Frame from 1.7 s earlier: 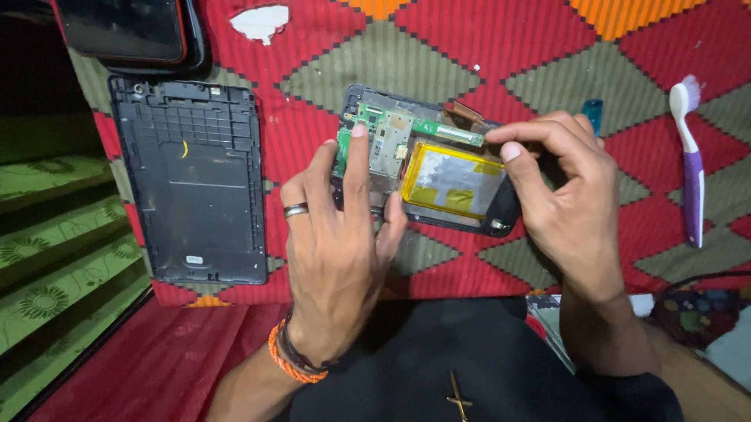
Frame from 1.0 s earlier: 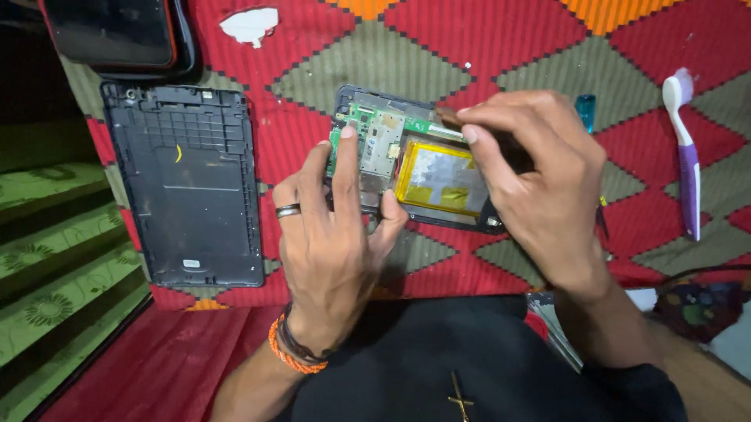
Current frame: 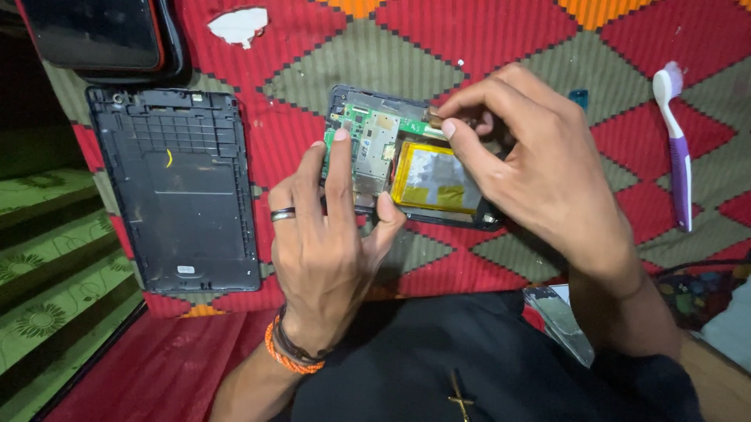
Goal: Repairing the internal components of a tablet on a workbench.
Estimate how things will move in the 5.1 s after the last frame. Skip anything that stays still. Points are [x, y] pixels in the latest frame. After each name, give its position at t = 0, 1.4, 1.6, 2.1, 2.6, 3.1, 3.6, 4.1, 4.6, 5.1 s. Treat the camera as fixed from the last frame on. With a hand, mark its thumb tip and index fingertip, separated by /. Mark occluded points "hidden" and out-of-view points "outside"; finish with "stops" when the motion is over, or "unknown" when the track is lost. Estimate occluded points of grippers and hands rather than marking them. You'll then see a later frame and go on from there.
left hand: [375, 191]/[340, 135] [378, 191]/[336, 138] [377, 192]/[337, 139] [377, 193]/[337, 141] [378, 193]/[337, 141] [376, 190]/[337, 138] [377, 191]/[337, 137] [375, 189]/[337, 139] [378, 194]/[343, 137] [406, 159]/[410, 110]
right hand: [456, 128]/[451, 113] [463, 119]/[463, 105] [461, 121]/[462, 110] [462, 119]/[462, 106] [483, 141]/[457, 131] [467, 143]/[464, 139] [461, 144]/[442, 112] [443, 128]/[449, 138] [461, 155]/[463, 125] [461, 145]/[458, 123]

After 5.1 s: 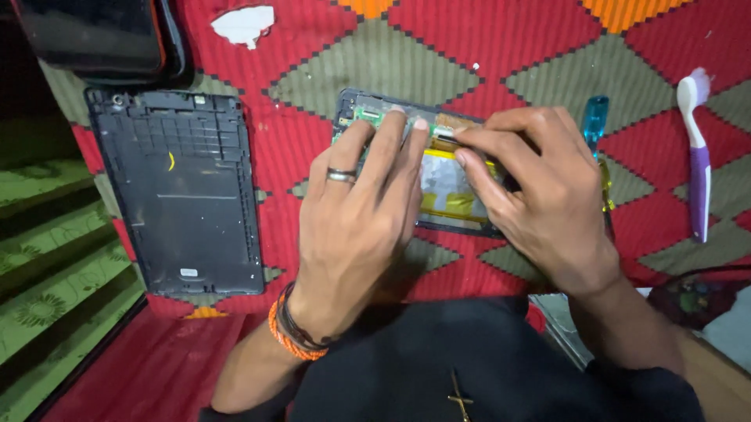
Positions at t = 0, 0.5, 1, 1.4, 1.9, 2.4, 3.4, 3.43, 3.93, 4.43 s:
left hand: [411, 168]/[416, 120] [414, 172]/[424, 122] [421, 167]/[427, 127] [423, 164]/[427, 128] [422, 166]/[429, 134] [423, 165]/[423, 135] [416, 169]/[424, 135] [416, 168]/[423, 135] [416, 171]/[425, 136] [415, 178]/[428, 141]
right hand: [468, 153]/[465, 132] [465, 158]/[455, 143] [462, 152]/[466, 145] [463, 157]/[472, 147] [466, 153]/[466, 145] [474, 149]/[476, 143] [472, 155]/[480, 139] [471, 156]/[480, 139] [471, 153]/[477, 142] [465, 154]/[475, 141]

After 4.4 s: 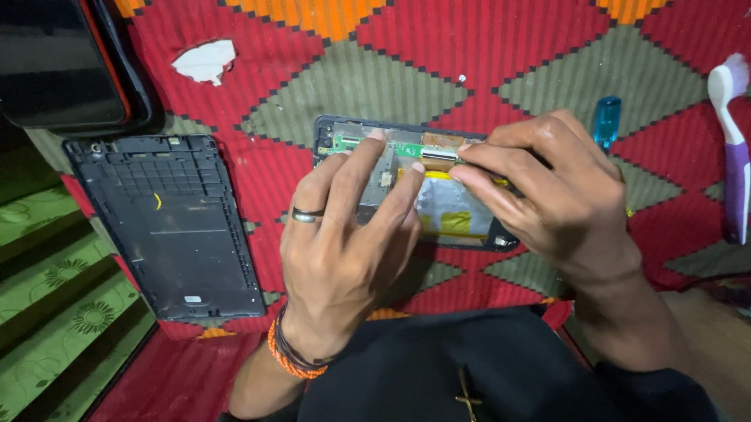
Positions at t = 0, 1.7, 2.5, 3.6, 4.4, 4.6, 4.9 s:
opened tablet with yellow battery: [422, 183] [440, 191] [474, 168] [468, 176] stops
blue-handled screwdriver: [606, 125] [606, 125] [606, 125] [618, 136] [681, 100] [692, 102] [680, 115]
left hand: [407, 199]/[415, 164] [371, 264]/[333, 208] [412, 211]/[416, 160] [399, 252]/[406, 211] [258, 236]/[119, 222] [261, 237]/[122, 224] [269, 240]/[133, 229]
right hand: [464, 162]/[473, 151] [603, 219]/[589, 183] [548, 240]/[562, 202] [611, 196]/[643, 182] [664, 144]/[682, 123] [670, 143]/[690, 120] [682, 151]/[710, 140]

